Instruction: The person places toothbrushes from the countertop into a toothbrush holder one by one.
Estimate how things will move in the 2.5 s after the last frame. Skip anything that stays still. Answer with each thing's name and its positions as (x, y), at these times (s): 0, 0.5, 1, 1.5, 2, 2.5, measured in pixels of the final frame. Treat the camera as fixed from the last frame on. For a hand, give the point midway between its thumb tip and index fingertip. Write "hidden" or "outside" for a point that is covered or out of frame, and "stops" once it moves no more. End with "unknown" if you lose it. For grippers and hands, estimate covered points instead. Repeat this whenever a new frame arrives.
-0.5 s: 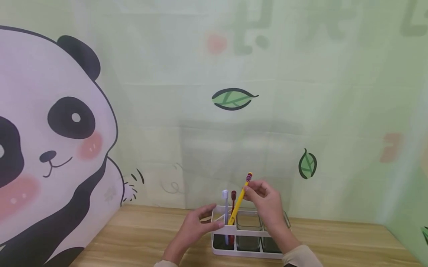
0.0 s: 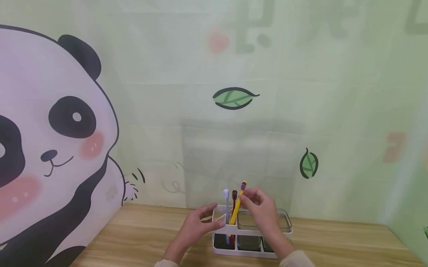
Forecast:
yellow toothbrush: (236, 210) (234, 217) (233, 220) stops
right hand: (236, 190) (233, 197) (231, 201) (231, 203) (232, 203) (236, 204)

